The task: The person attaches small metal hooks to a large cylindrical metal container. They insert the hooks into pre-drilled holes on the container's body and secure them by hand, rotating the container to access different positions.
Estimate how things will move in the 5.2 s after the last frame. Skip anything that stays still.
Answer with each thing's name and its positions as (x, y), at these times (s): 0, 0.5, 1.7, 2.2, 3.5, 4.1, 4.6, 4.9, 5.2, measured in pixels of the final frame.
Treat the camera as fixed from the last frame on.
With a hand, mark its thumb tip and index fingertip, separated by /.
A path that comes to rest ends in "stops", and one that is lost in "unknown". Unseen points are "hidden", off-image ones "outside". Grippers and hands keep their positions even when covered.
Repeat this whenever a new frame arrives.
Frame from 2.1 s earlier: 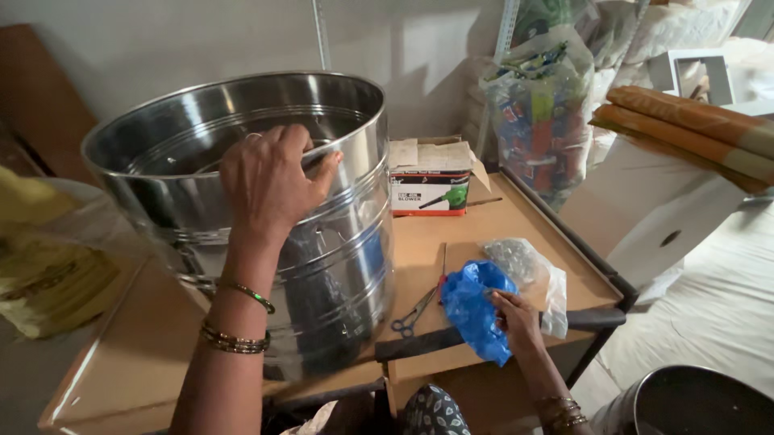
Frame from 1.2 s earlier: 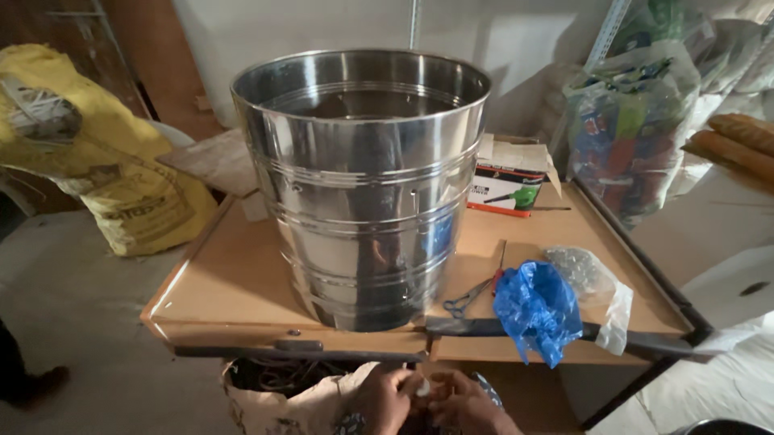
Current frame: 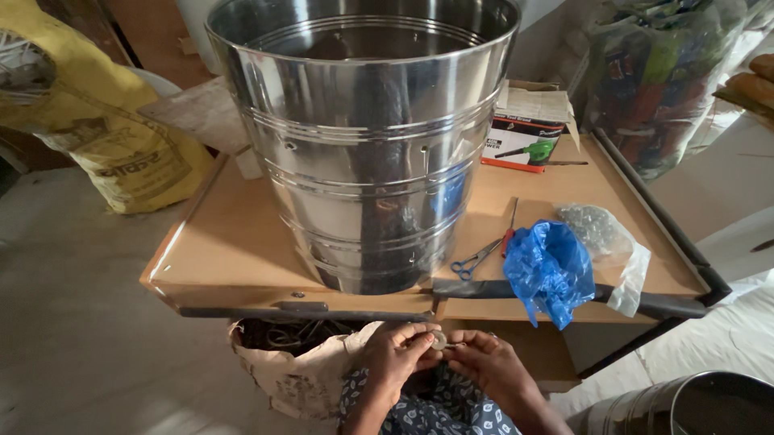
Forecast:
small metal eye hook: (451, 347) (447, 338) (438, 297) (445, 290) (444, 329) (430, 169) (422, 164) (421, 157) (419, 149)
round metal washer: (438, 341) (435, 333) (429, 291) hidden (443, 328) (430, 166) (422, 162) (421, 154) (419, 146)
left hand: (431, 338)/(435, 330) (426, 332)/(428, 323) (430, 304)/(429, 291) (430, 305)/(442, 272) (449, 342)/(442, 316) (429, 179)/(419, 159) (423, 174)/(410, 165) (423, 166)/(412, 159) (425, 158)/(410, 162)
right hand: (463, 346)/(454, 338) (458, 342)/(452, 339) (441, 313)/(443, 305) (447, 301)/(445, 288) (456, 337)/(448, 326) (441, 179)/(434, 155) (434, 176)/(429, 152) (433, 168)/(427, 148) (436, 161)/(427, 154)

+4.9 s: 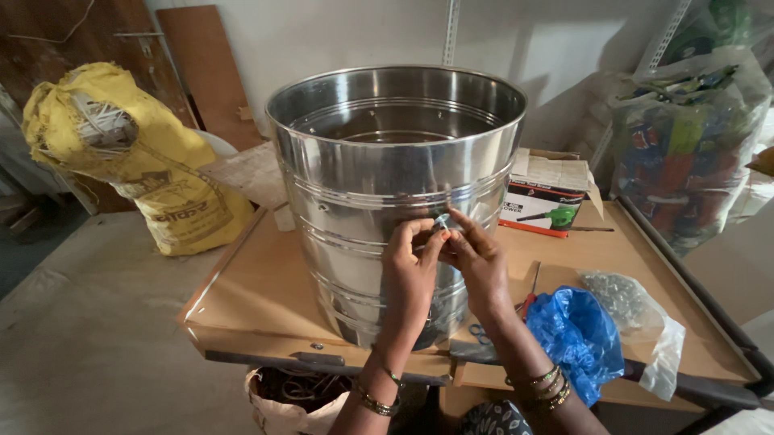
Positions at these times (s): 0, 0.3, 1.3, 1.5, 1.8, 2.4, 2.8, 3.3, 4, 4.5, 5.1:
large steel cylindrical container: (393, 203) (393, 203) (393, 203) (393, 203) (394, 205) (473, 171) (533, 173) (552, 191) (517, 252) (473, 274) (427, 264)
left hand: (443, 231)/(433, 224) (444, 224)/(432, 227) (456, 228)/(459, 232) (456, 223)/(462, 234) (453, 225)/(462, 237) (438, 249)/(443, 255) (431, 283)/(439, 296) (405, 300)/(420, 312) (379, 357)/(392, 364) (317, 359)/(331, 365) (319, 263)/(320, 279)
right hand: (454, 232)/(449, 214) (457, 226)/(449, 219) (531, 152)/(525, 156) (503, 99)/(509, 95) (486, 99)/(489, 101) (556, 193)/(551, 197) (548, 295)/(547, 289) (468, 354)/(487, 334) outside/(402, 411) outside/(348, 424) (326, 406)/(329, 377)

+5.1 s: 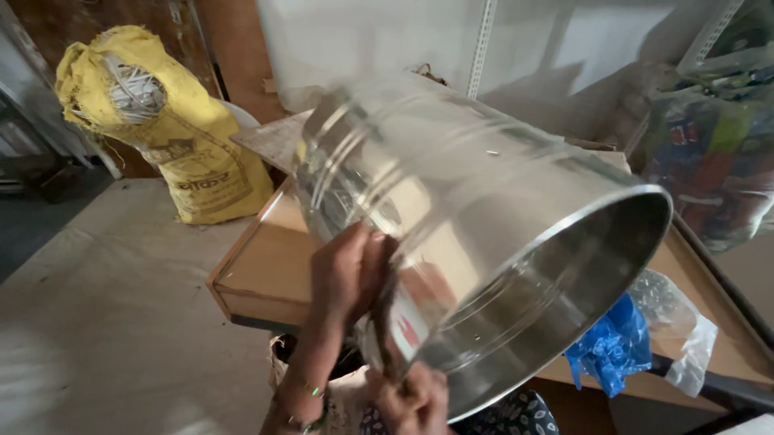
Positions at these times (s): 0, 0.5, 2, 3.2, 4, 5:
large steel cylindrical container: (472, 242) (512, 229) (519, 238) (475, 221) (509, 228) (506, 226)
left hand: (380, 231)/(377, 248) (490, 141)/(478, 152) (543, 138)/(525, 139) (383, 146)/(383, 144) (444, 143)/(433, 142) (433, 146)/(425, 156)
right hand: (373, 370)/(375, 344) (480, 260)/(487, 243) (666, 211)/(689, 200) (499, 210)/(507, 209) (476, 226)/(470, 221) (458, 186)/(451, 183)

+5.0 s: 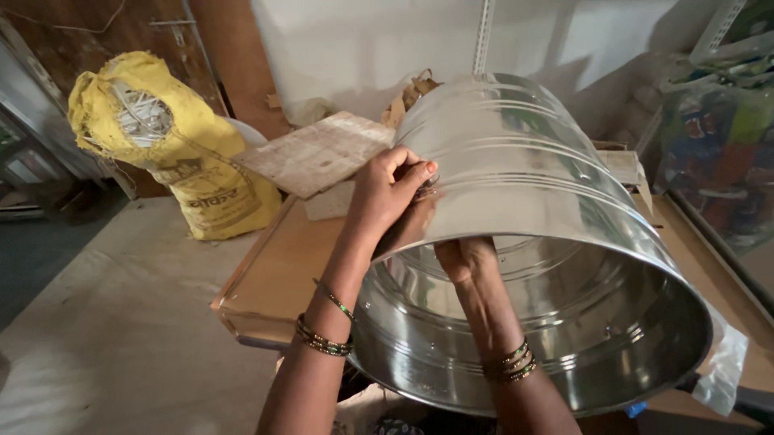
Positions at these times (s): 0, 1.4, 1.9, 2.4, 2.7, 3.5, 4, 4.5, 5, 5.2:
right hand: (461, 200)/(455, 197) (462, 207)/(458, 204) (458, 195)/(437, 186) (437, 223)/(438, 211) (443, 214)/(446, 206) (438, 216)/(437, 207) (449, 205)/(441, 200) (430, 216)/(434, 200) (444, 202)/(435, 197) (434, 212)/(429, 199)

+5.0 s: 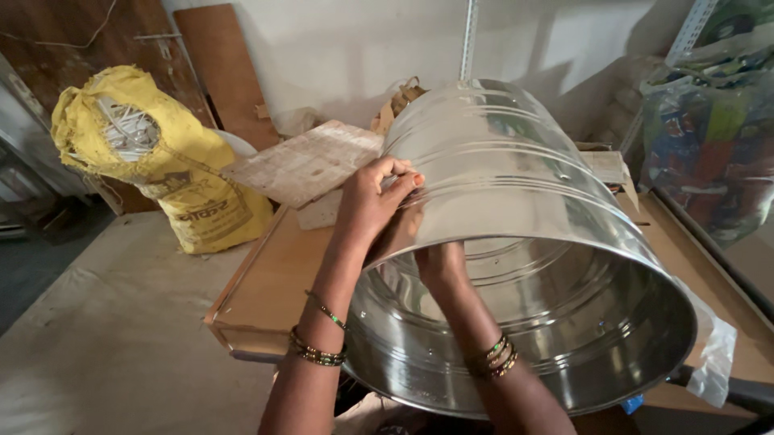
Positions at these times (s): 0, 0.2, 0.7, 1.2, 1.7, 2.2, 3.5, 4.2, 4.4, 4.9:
large steel cylindrical container: (508, 242) (511, 241) (510, 243) (512, 245) (519, 242) (447, 222) (445, 227) (531, 242) (524, 243) (522, 248)
left hand: (416, 176)/(408, 175) (418, 175)/(408, 174) (421, 176)/(412, 170) (423, 177)/(410, 172) (425, 176)/(418, 172) (436, 181)/(420, 186) (438, 187)/(429, 186) (439, 179)/(427, 173) (432, 175)/(418, 174) (430, 175)/(415, 174)
right hand: (434, 207)/(425, 203) (424, 217)/(419, 205) (434, 210)/(426, 208) (421, 214)/(419, 200) (442, 219)/(439, 205) (428, 215)/(428, 199) (438, 237)/(444, 213) (461, 190)/(442, 187) (446, 202)/(428, 201) (440, 207)/(439, 198)

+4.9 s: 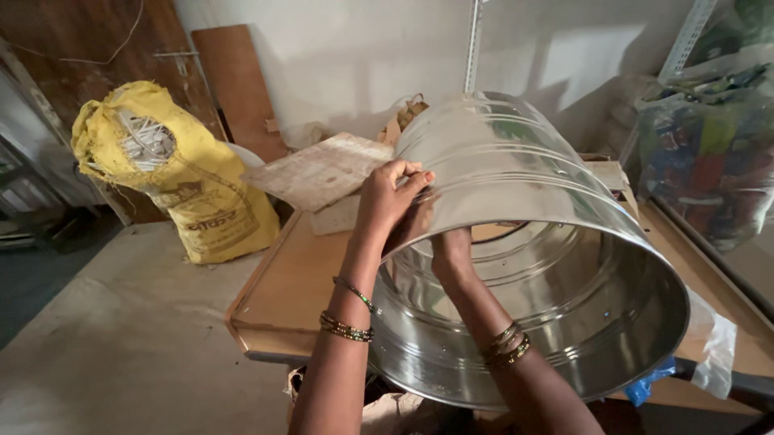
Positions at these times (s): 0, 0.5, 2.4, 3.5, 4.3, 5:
large steel cylindrical container: (514, 242) (512, 237) (491, 230) (505, 220) (479, 234) (479, 234)
small metal eye hook: hidden hidden hidden hidden (690, 358) (466, 331)
left hand: (430, 173)/(416, 173) (423, 158)/(404, 146) (416, 237)/(452, 195) (447, 220)/(482, 188) (493, 331)/(497, 316) (462, 341)/(464, 320)
right hand: (438, 206)/(438, 199) (439, 229)/(437, 218) (632, 385)/(628, 385) (669, 318)/(673, 317) (683, 362)/(683, 351) (468, 336)/(463, 341)

